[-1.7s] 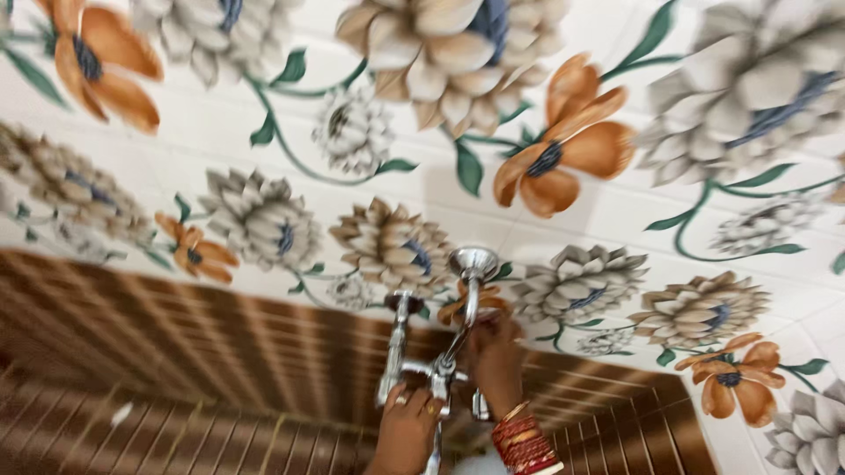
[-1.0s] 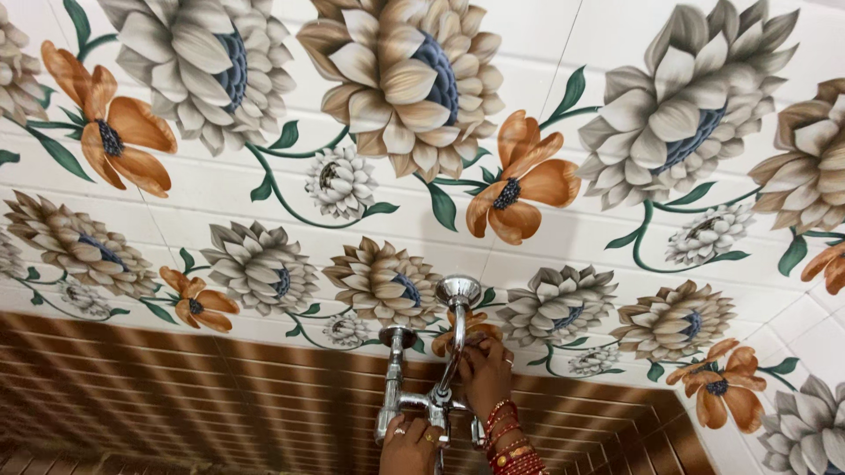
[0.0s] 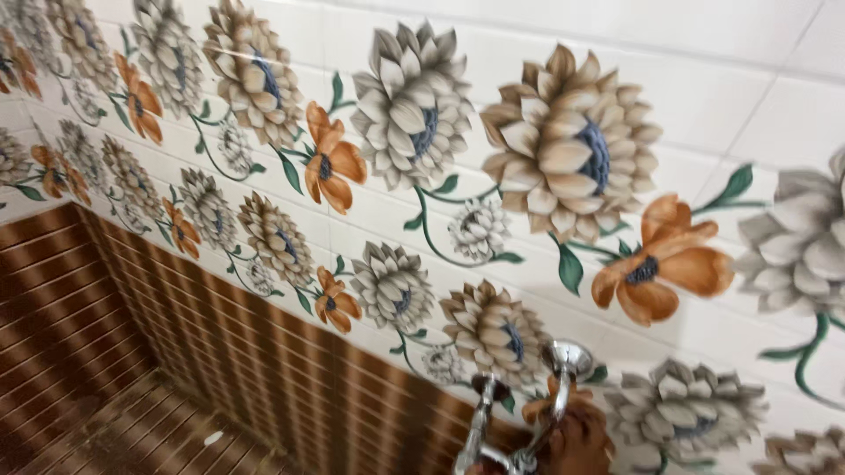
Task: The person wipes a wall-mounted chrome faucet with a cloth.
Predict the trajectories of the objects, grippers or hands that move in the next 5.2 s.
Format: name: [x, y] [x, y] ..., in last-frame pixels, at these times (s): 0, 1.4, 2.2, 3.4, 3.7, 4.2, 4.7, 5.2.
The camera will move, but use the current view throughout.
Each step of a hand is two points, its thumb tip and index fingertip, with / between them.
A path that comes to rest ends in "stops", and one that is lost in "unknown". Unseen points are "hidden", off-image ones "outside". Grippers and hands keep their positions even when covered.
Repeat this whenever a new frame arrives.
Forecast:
mauve patterned cloth: hidden [608, 460] outside [599, 472] [578, 454] outside outside outside
right hand: [552, 430]/[560, 406] [546, 432]/[553, 421] [551, 439]/[554, 433] [554, 443]/[554, 433] [574, 423]/[595, 429] [551, 444]/[553, 425] [581, 453]/[567, 443] [582, 455]/[554, 443]

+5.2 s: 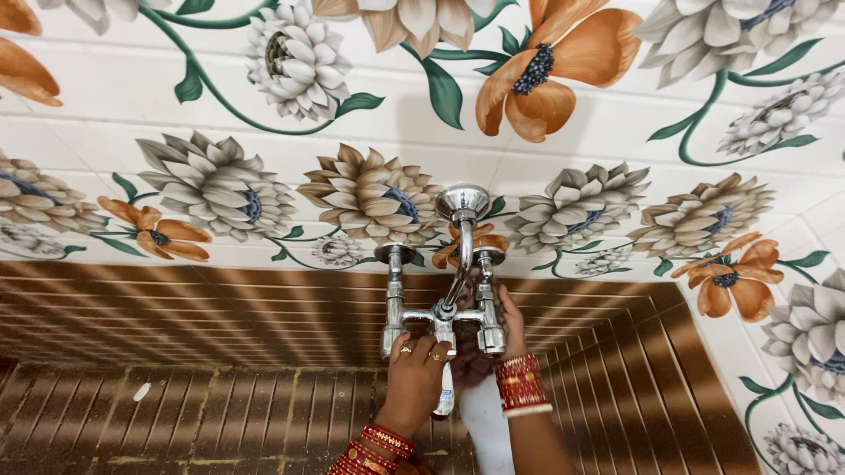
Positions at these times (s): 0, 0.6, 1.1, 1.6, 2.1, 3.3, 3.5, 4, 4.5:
mauve patterned cloth: [474, 354] [482, 300] [515, 349] [476, 356] [471, 365] [481, 295] [481, 299] [481, 357] [446, 353]
left hand: [441, 358]/[448, 349] [443, 351]/[447, 343] [442, 351]/[448, 342] [446, 348]/[449, 340] [446, 350]/[448, 342] [447, 350]/[448, 344] [446, 350]/[449, 343] [445, 351]/[451, 344] [425, 350]/[427, 322]
right hand: [501, 284]/[475, 285] [475, 295]/[476, 282] [471, 355]/[474, 340] [516, 331]/[496, 316] [483, 356]/[497, 351] [484, 297]/[496, 285] [482, 312]/[486, 300] [512, 325]/[504, 304] [443, 373]/[454, 345]

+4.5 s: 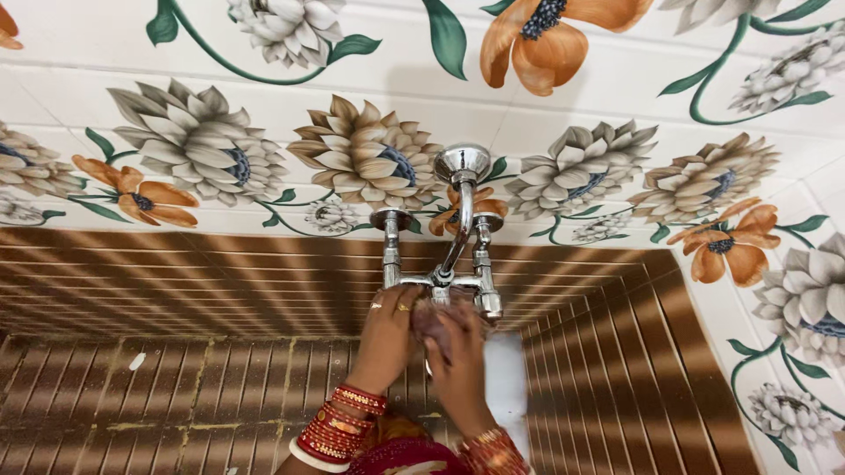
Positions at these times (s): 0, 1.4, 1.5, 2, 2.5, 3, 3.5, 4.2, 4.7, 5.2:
mauve patterned cloth: [438, 321] [437, 316] [438, 325] [444, 343] [445, 320] [458, 321] [447, 336] [445, 346] [450, 356] [441, 327]
right hand: [435, 341]/[447, 313] [440, 300]/[437, 292] [443, 292]/[439, 288] [465, 299]/[451, 289] [436, 354]/[433, 324] [439, 364]/[435, 337] [455, 302]/[453, 291] [469, 322]/[455, 309] [450, 360]/[456, 336] [442, 313]/[440, 301]

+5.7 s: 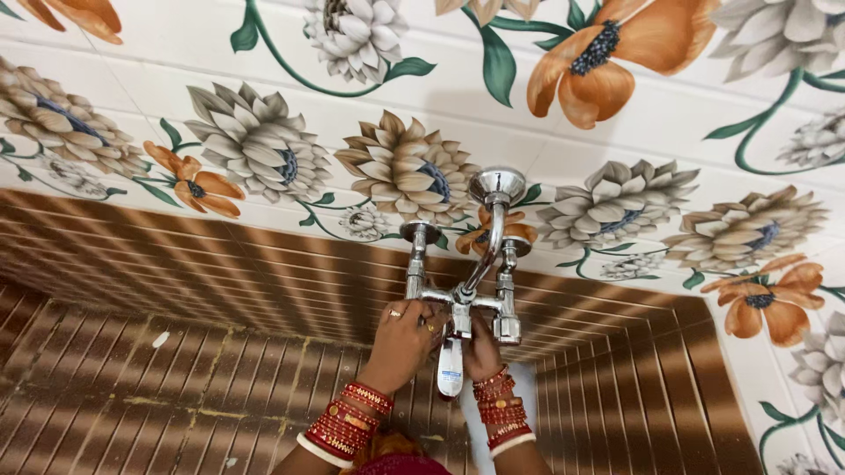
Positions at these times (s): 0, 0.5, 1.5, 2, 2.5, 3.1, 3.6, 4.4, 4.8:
mauve patterned cloth: [449, 338] hidden hidden hidden [439, 372] [442, 371] [462, 377] [453, 381] [443, 396]
right hand: [470, 316]/[462, 305] [471, 317]/[467, 297] [458, 306]/[447, 298] [454, 349]/[466, 313] [461, 320]/[455, 309] [449, 332]/[457, 310] [442, 394]/[451, 358] [445, 400]/[453, 365] [462, 403]/[465, 359]

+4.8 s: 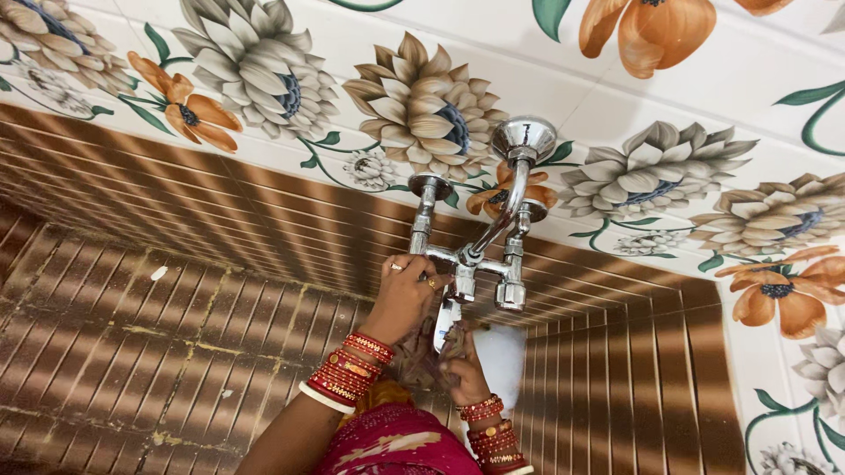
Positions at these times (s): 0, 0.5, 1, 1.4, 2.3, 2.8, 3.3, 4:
mauve patterned cloth: [429, 356] [445, 360] [448, 362] [471, 349] [455, 328] [462, 331] [448, 325] [427, 196]
left hand: [432, 288]/[451, 280] [431, 288]/[449, 278] [426, 291]/[446, 282] [430, 288]/[448, 281] [430, 289]/[446, 279] [427, 290]/[443, 281] [422, 293]/[429, 272] [412, 298]/[407, 263]
right hand: [448, 365]/[455, 322] [449, 361]/[451, 329] [454, 360]/[458, 334] [458, 377]/[470, 343] [403, 359]/[402, 335] [406, 329]/[410, 305] [423, 361]/[416, 340] [403, 213]/[404, 195]

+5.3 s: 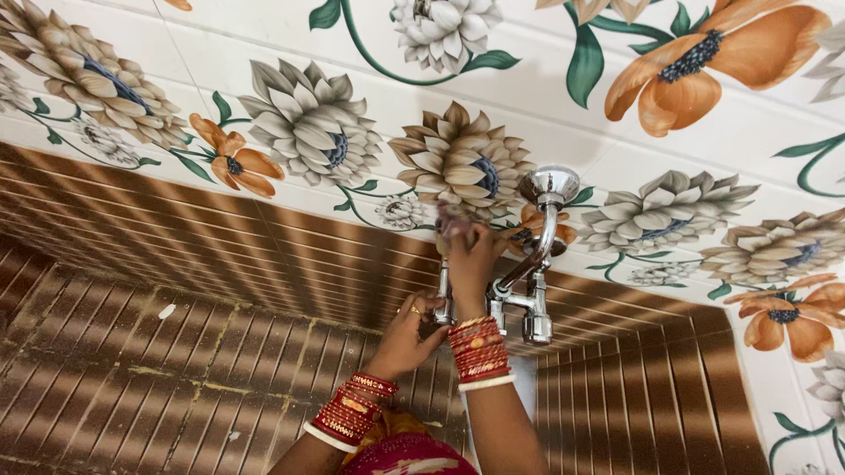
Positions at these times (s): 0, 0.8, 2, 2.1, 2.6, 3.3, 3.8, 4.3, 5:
mauve patterned cloth: [457, 227] [468, 250] [429, 228] [445, 223] [432, 231] [426, 226] [446, 245] [459, 247] [444, 232]
right hand: [453, 234]/[464, 231] [420, 258]/[427, 261] [427, 252]/[439, 232] [435, 245]/[453, 227] [429, 248]/[428, 229] [436, 250]/[438, 229] [426, 253]/[434, 241] [417, 245]/[427, 233] [440, 248]/[464, 233]

